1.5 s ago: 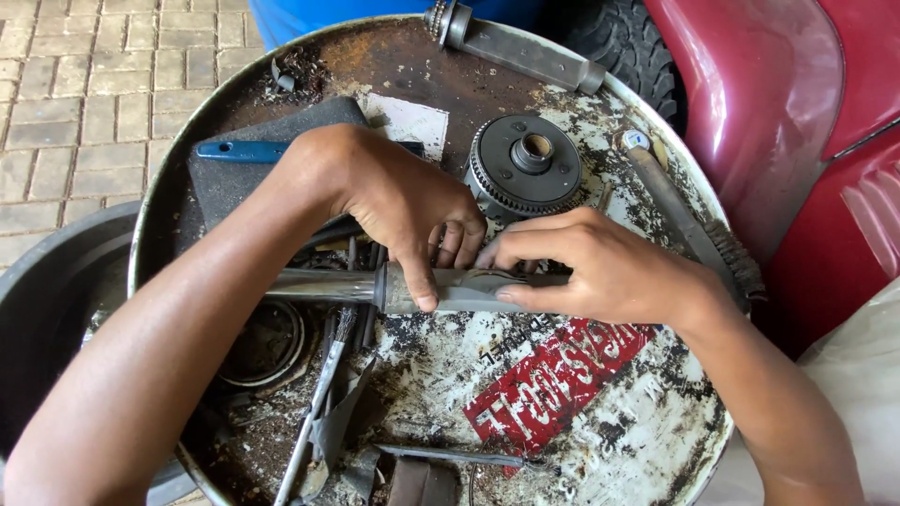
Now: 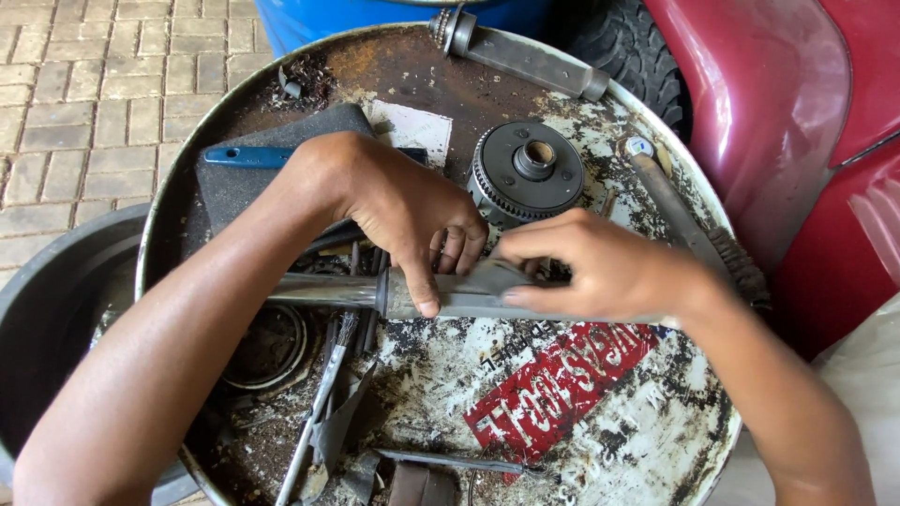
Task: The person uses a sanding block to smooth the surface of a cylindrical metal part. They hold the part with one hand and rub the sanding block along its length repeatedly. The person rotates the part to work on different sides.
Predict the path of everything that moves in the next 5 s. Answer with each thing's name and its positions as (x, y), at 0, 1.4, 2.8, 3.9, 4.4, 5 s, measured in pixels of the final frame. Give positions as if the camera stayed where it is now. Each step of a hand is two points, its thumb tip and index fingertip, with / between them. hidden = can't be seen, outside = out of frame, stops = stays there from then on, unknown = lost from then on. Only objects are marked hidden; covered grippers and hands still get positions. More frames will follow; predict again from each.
long cylindrical metal fork tube: (411, 295) (410, 297) (434, 302) (432, 305) (424, 291) (424, 293)
folded gray sandpaper piece: (501, 277) (516, 290) (510, 276) (544, 326) (545, 295) (538, 291)
left hand: (428, 322)/(448, 286) (432, 322)/(449, 285) (450, 325)/(456, 293) (515, 331)/(516, 300) (478, 338)/(470, 290) (477, 334)/(482, 295)
right hand: (503, 299)/(492, 291) (520, 318)/(501, 296) (517, 308)/(522, 289) (543, 322)/(557, 323) (544, 303)/(551, 309) (540, 297)/(540, 295)

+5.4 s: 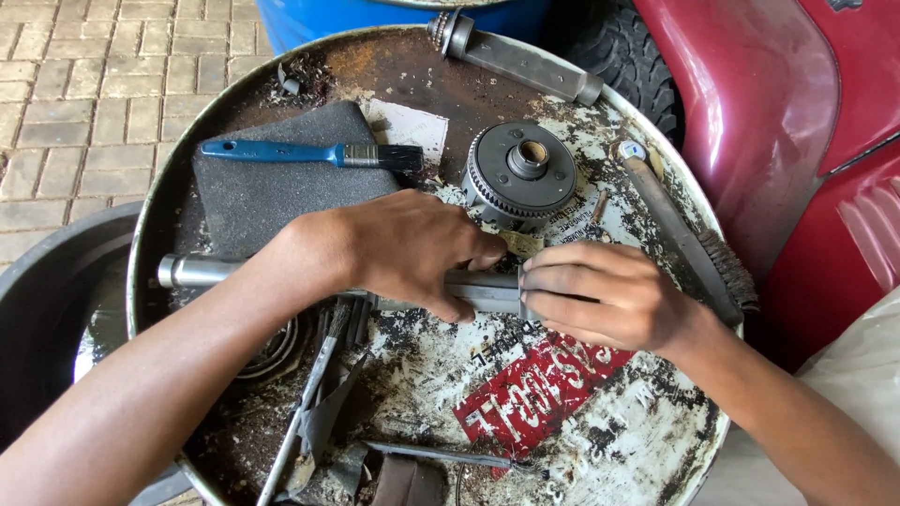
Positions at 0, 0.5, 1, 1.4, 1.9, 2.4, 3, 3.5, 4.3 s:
folded gray sandpaper piece: (526, 294) (523, 314) (523, 300) (520, 310) (520, 286) (513, 319) (520, 299) (521, 287) (510, 277)
right hand: (525, 302)/(529, 299) (520, 320)/(524, 323) (524, 312)/(524, 306) (519, 320)/(522, 321) (530, 286)/(523, 287) (516, 329)/(517, 331) (517, 318)/(522, 316) (516, 295)/(526, 300) (521, 293)/(518, 285)

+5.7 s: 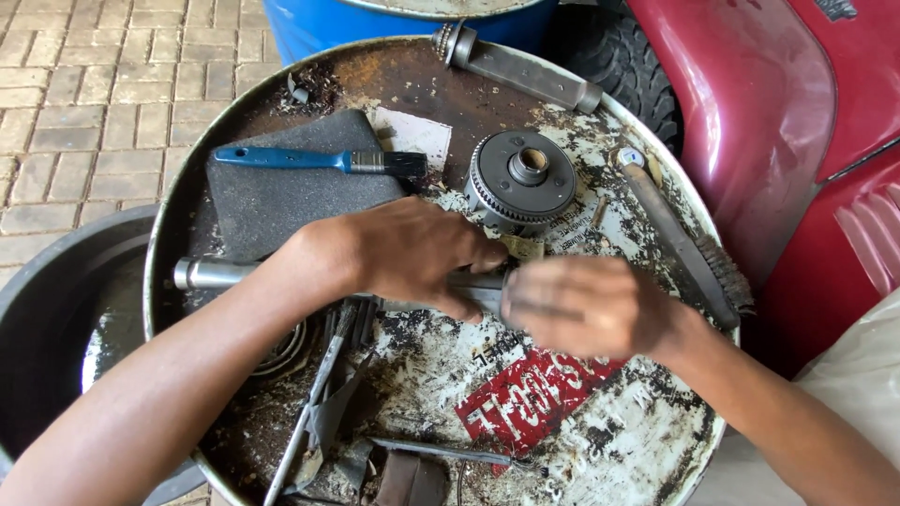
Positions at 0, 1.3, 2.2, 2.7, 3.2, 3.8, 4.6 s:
folded gray sandpaper piece: (508, 299) (502, 277) (497, 320) (490, 292) (488, 282) (492, 280) (499, 297)
left hand: (474, 331)/(473, 290) (469, 327)/(468, 291) (461, 327)/(446, 283) (464, 322)/(449, 278) (462, 322)/(448, 290) (463, 320)/(445, 287) (463, 327)/(452, 286)
right hand: (518, 312)/(512, 306) (514, 285)/(508, 285) (507, 336)/(502, 334) (500, 317)/(497, 311) (500, 303)/(494, 298) (503, 299)/(501, 292) (505, 319)/(505, 315)

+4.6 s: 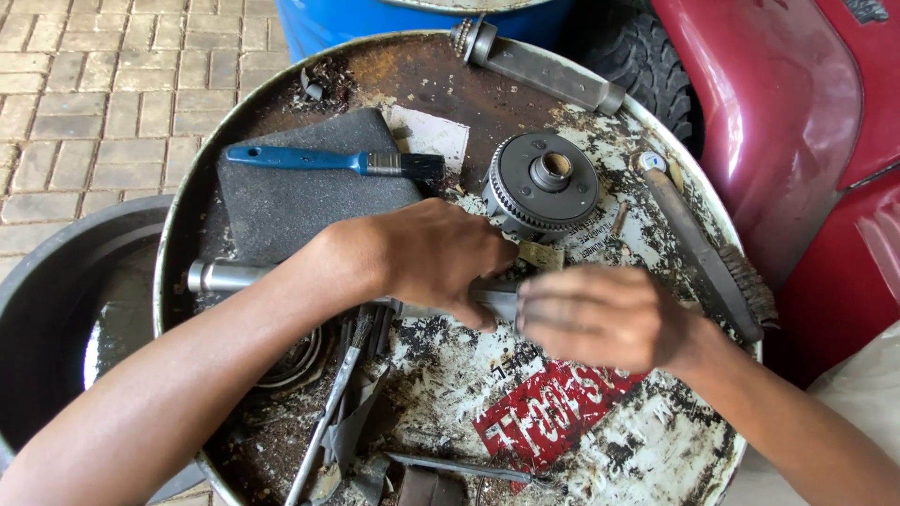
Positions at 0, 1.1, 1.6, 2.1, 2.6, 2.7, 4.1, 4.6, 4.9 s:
folded gray sandpaper piece: (520, 309) (535, 288) (548, 288) (533, 289) (525, 295) (521, 298) (537, 295) (517, 305) (533, 295)
left hand: (482, 339)/(471, 296) (485, 346)/(457, 305) (484, 345)/(461, 301) (487, 344)/(454, 297) (481, 345)/(455, 304) (482, 347)/(446, 304) (486, 347)/(449, 304) (486, 348)/(444, 306) (486, 347)/(451, 301)
right hand: (525, 332)/(527, 329) (547, 300)/(518, 280) (556, 309)/(559, 311) (536, 301)/(560, 303) (533, 309)/(545, 310) (527, 313)/(542, 313) (531, 307)/(560, 310) (520, 312)/(563, 308) (534, 311)/(568, 313)

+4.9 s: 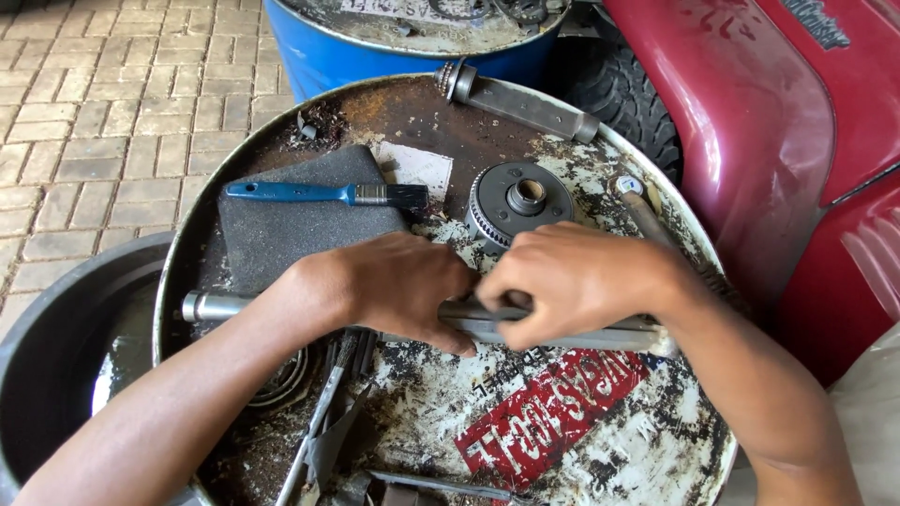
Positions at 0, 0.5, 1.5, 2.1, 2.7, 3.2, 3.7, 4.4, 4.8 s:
folded gray sandpaper piece: (508, 311) (500, 305) (513, 315) (511, 309) (497, 306) (493, 309) (506, 310) (520, 256) (521, 301)
right hand: (510, 327)/(540, 327) (495, 322)/(524, 318) (507, 330)/(548, 314) (490, 317)/(511, 323) (477, 329)/(493, 323) (472, 326)/(499, 326) (485, 339)/(514, 326) (509, 280)/(492, 259) (510, 317)/(491, 312)

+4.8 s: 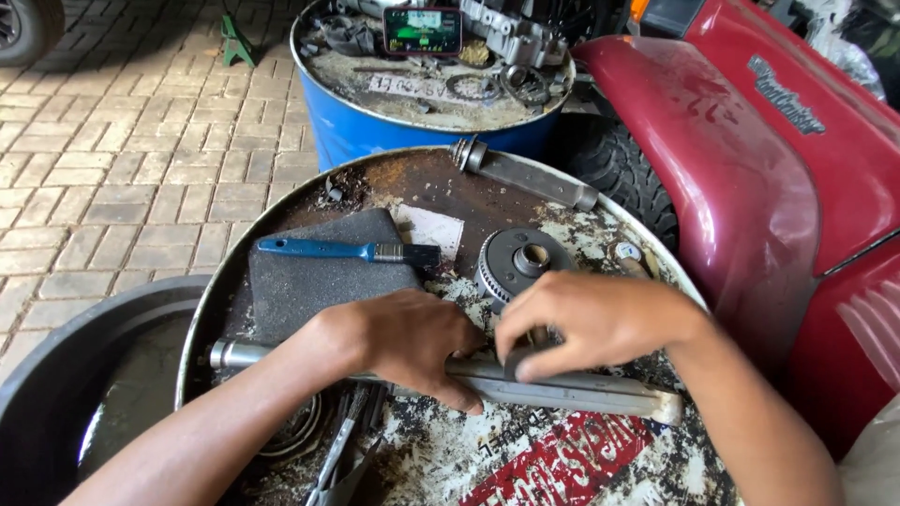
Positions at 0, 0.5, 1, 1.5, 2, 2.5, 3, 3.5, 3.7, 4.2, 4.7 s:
folded gray sandpaper piece: (525, 360) (515, 340) (499, 368) (495, 372) (493, 378) (508, 365) (506, 363) (486, 372) (510, 366) (506, 369) (501, 363)
left hand: (471, 414)/(448, 382) (475, 413)/(454, 378) (475, 413)/(454, 379) (479, 416)/(449, 379) (480, 419)/(454, 379) (479, 417)/(450, 380) (474, 422)/(449, 384) (473, 431)/(432, 381) (471, 428)/(439, 378) (472, 442)/(432, 386) (470, 442)/(425, 381)
right hand: (515, 375)/(497, 370) (496, 352)/(487, 354) (492, 383)/(491, 373) (485, 386)/(495, 371) (483, 391)/(489, 391) (499, 382)/(505, 380) (492, 391)/(495, 382) (473, 399)/(505, 373) (497, 396)/(538, 369) (494, 398)/(518, 376) (491, 394)/(514, 379)

